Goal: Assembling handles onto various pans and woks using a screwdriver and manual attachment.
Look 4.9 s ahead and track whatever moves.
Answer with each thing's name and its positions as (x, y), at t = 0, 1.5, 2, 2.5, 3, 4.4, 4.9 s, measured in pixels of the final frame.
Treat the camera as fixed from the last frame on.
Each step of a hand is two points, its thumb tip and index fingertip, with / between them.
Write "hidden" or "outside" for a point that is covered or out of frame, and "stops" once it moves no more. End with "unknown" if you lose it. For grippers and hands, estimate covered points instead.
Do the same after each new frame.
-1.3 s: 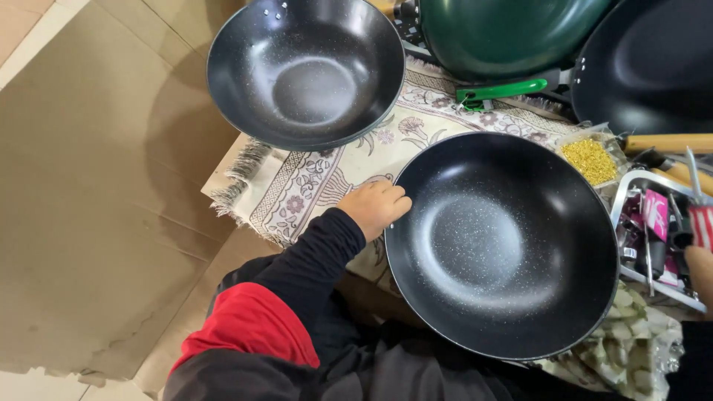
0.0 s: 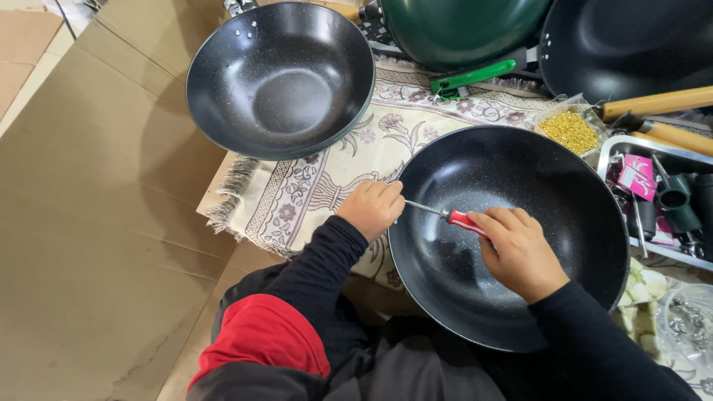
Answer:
stars-and-stripes screwdriver: (466, 222) (464, 214) stops
right hand: (484, 241)/(472, 218) (489, 229)/(488, 204) (499, 217)/(497, 199) (504, 212)/(504, 193) (503, 228)/(503, 195) (497, 229)/(497, 199) (498, 225)/(502, 200)

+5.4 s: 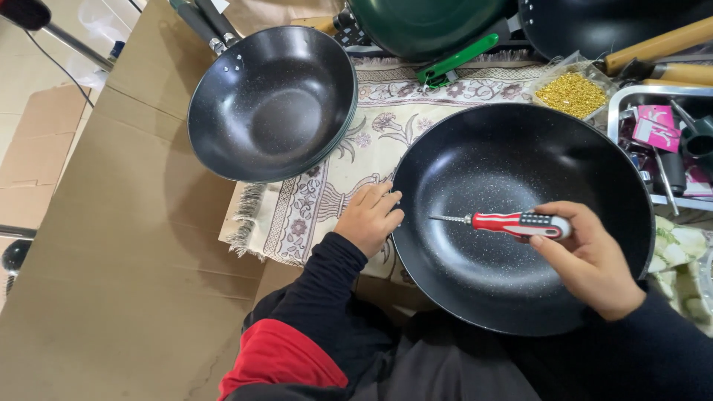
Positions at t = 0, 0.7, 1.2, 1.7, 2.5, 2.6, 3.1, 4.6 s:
stars-and-stripes screwdriver: (501, 223) (472, 217) (474, 217) (473, 217) (469, 217) (469, 217) (468, 220) (477, 225)
right hand: (537, 241)/(539, 211) (506, 235)/(506, 208) (508, 234)/(509, 207) (510, 224)/(507, 206) (507, 220)/(509, 201) (508, 229)/(513, 191) (497, 228)/(503, 212) (507, 231)/(510, 210)

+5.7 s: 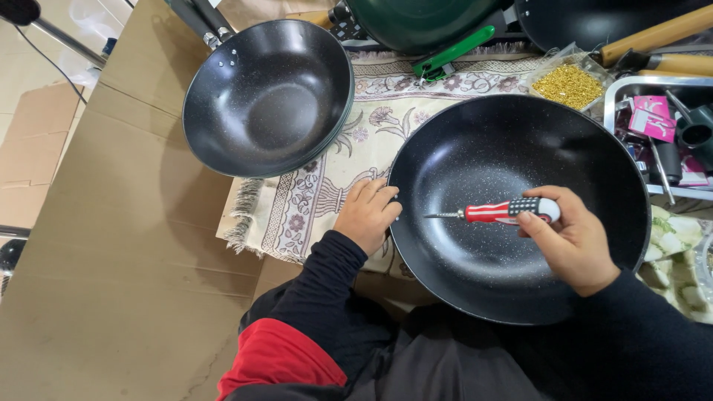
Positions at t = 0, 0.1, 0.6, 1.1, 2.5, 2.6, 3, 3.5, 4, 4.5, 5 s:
black speckled wok: (519, 209) (519, 209) (511, 208) (511, 208) (520, 211) (520, 210) (520, 209) (512, 212) (500, 200) (453, 186) (437, 196)
stars-and-stripes screwdriver: (494, 213) (503, 207) (576, 178) (704, 139) (665, 159) (663, 157) (659, 154) (648, 158) stops
left hand: (379, 208)/(394, 211) (380, 208)/(393, 211) (384, 206)/(397, 200) (437, 207)/(449, 204) (401, 209)/(401, 213) (400, 212)/(400, 217) (382, 223)/(396, 225) (382, 212)/(398, 208) (380, 229)/(394, 226) (462, 310)/(495, 291) (511, 281)/(548, 256)
right hand: (523, 216)/(526, 196) (535, 212)/(540, 191) (621, 184)/(631, 163) outside (657, 181)/(682, 167) (661, 180)/(683, 167) (661, 176)/(678, 168) (651, 194)/(669, 178) (558, 310)/(549, 299) (555, 276)/(551, 255) (582, 272)/(578, 246)

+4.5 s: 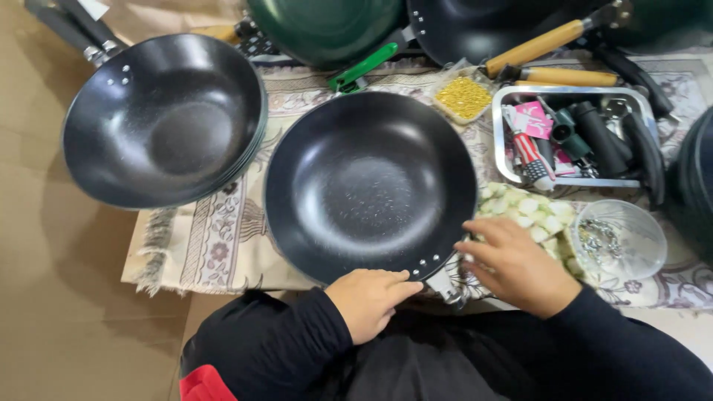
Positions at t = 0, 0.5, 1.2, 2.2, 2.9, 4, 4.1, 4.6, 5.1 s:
black speckled wok: (370, 192) (357, 202) (351, 206) (352, 205) (359, 201) (364, 199) (365, 198) (355, 199) (354, 197)
straight black pan handle: (599, 139) (599, 139) (599, 139) (559, 139) (678, 199) (581, 257) (573, 260) (564, 269) (557, 280)
left hand: (391, 310)/(418, 286) (432, 274)/(459, 246) (441, 284)/(462, 246) (432, 284)/(457, 255) (438, 278)/(463, 251) (477, 245)/(491, 226) (477, 254)/(490, 235) (471, 259)/(484, 237) (471, 262)/(482, 245)
right hand: (465, 264)/(460, 245) (487, 257)/(481, 234) (554, 167)/(551, 157) (575, 146)/(576, 133) (681, 245)/(679, 188) (578, 277)/(569, 242) (577, 279)/(564, 243) (573, 293)/(558, 262) (555, 303)/(550, 275)

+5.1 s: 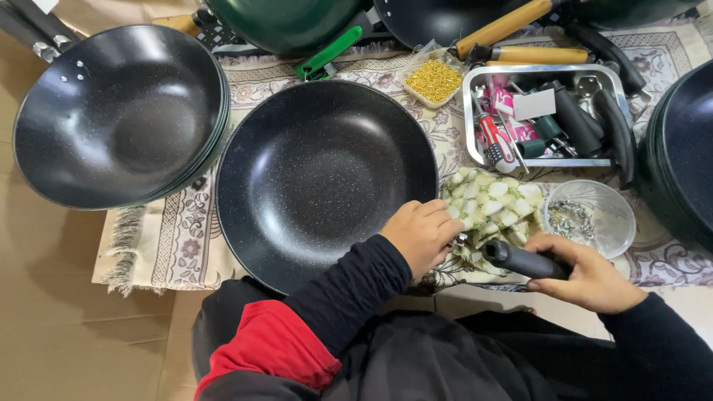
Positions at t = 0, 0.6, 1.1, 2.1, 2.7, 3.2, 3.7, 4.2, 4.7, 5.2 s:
straight black pan handle: (528, 263) (525, 262) (512, 255) (511, 255) (512, 255) (511, 255) (514, 251) (513, 253) (509, 252) (504, 248)
right hand: (531, 286)/(526, 258) (527, 282)/(518, 252) (523, 274)/(518, 245) (529, 275)/(521, 246) (530, 275)/(522, 246) (527, 274)/(520, 248) (530, 271)/(522, 242) (530, 273)/(521, 245) (527, 273)/(518, 244) (523, 264)/(518, 237)

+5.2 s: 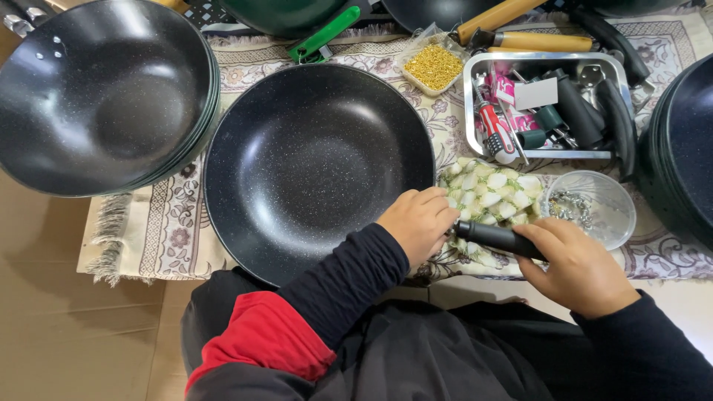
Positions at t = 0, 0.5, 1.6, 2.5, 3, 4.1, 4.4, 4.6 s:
black speckled wok: (319, 177) (315, 177) (304, 180) (304, 181) (295, 184) (290, 187) (285, 186) (282, 188)
straight black pan handle: (502, 239) (501, 234) (483, 223) (484, 219) (476, 207) (483, 199) (478, 203) (474, 203)
left hand: (443, 235)/(452, 218) (440, 232)/(449, 212) (441, 226)/(447, 201) (437, 221)/(446, 198) (439, 216)/(442, 187) (442, 206)/(439, 186) (442, 209)/(436, 189) (439, 209)/(435, 190)
right hand: (521, 256)/(517, 228) (518, 250)/(514, 230) (484, 237)/(476, 212) (507, 237)/(500, 211) (499, 222)/(490, 198) (583, 151)/(575, 138) (570, 140)/(563, 131) (541, 139)/(541, 128)

